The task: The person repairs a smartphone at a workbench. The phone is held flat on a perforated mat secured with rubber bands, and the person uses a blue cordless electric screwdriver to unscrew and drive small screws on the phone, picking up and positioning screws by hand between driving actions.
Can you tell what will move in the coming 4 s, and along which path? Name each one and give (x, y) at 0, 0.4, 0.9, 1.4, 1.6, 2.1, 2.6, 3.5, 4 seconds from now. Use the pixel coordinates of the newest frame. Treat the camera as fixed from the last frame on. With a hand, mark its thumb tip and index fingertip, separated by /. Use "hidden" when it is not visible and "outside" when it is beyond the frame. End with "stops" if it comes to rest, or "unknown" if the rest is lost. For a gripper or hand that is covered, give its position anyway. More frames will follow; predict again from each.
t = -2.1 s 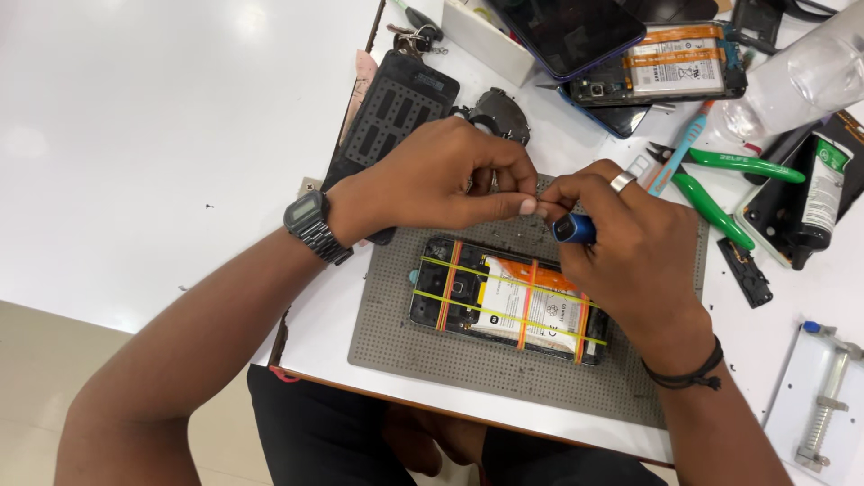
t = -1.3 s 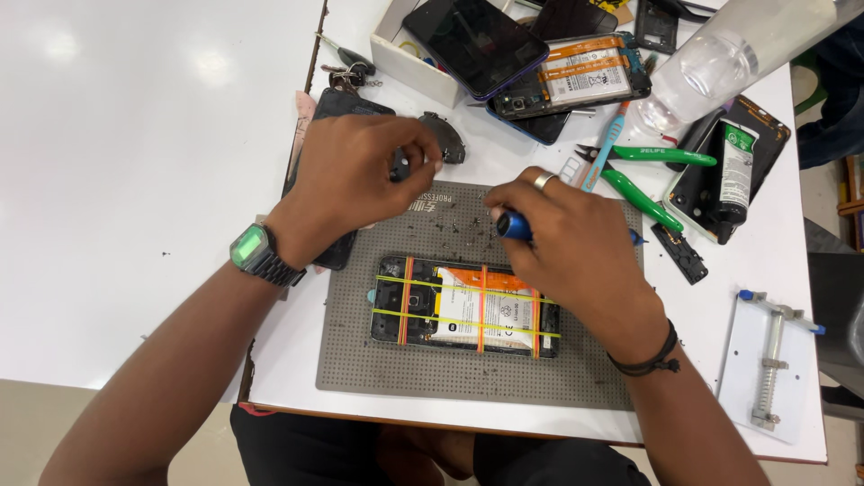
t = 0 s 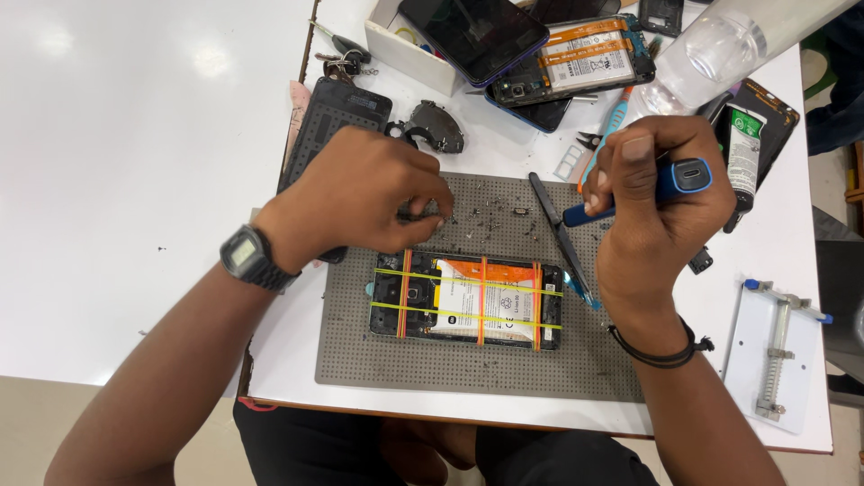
blue electric screwdriver: (632, 196) (627, 197) (627, 199) (623, 196) (633, 196) (655, 138) (626, 121) (660, 159) (657, 169)
left hand: (430, 216)/(436, 212) (433, 192)/(437, 187) (427, 202)/(431, 204) (435, 160)/(431, 152) (430, 136)/(421, 140) (451, 163)/(450, 153) (456, 171)/(461, 155) (479, 166)/(502, 154) (485, 165)/(509, 148)
right hand: (637, 140)/(624, 160) (627, 143)/(617, 161) (614, 153)/(604, 170) (629, 150)/(619, 160) (658, 159)/(641, 158) (645, 121)/(663, 111) (594, 143)/(660, 71) (657, 170)/(709, 142) (669, 190)/(703, 147)

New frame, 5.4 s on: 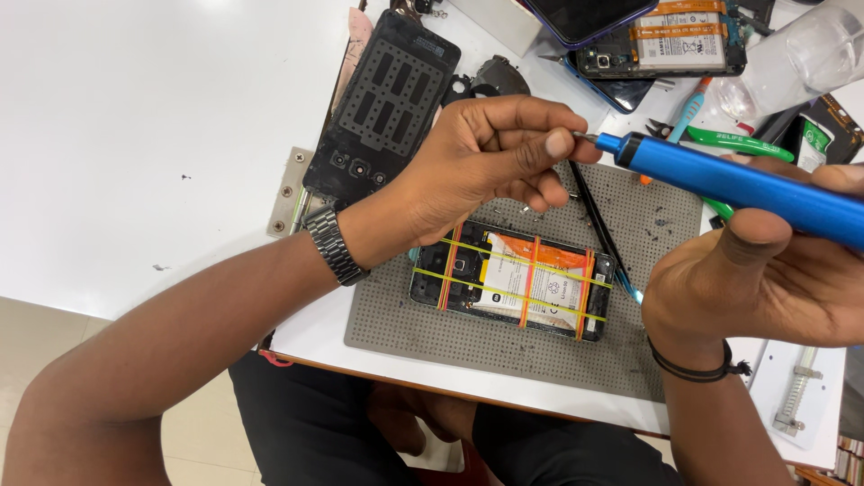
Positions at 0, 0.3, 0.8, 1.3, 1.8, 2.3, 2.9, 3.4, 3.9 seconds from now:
blue electric screwdriver: (749, 188) (756, 201) (749, 204) (746, 212) (735, 195) (673, 282) (549, 248) (539, 269) (517, 287)
tiny phone screw: (576, 134) (590, 141) (580, 154) (583, 161) (572, 158) hidden hidden hidden hidden
left hand: (559, 146)/(585, 131) (562, 153)/(588, 137) (564, 162)/(587, 152) (563, 163)/(587, 153) (556, 158)/(569, 153) (454, 248)/(469, 245) (424, 285)/(443, 285) (430, 295)/(443, 290) (423, 291)/(436, 279)
right hand: (743, 227)/(776, 181) (762, 246)/(771, 202) (747, 252)/(790, 188) (750, 251)/(792, 199) (741, 220)/(780, 183) (593, 284)/(668, 229) (499, 279)/(631, 198) (497, 297)/(604, 235) (487, 313)/(567, 254)

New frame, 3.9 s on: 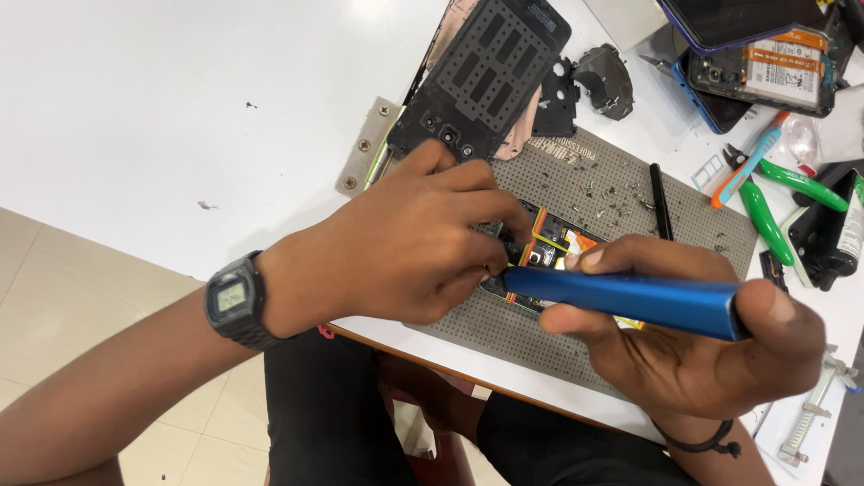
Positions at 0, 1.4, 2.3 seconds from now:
blue electric screwdriver: (621, 294) (590, 295) (571, 308)
left hand: (476, 280)/(491, 268) (491, 301)/(504, 213) (489, 297)/(508, 209)
right hand: (555, 314)/(735, 273) (561, 303)/(665, 249) (559, 318)/(613, 301)

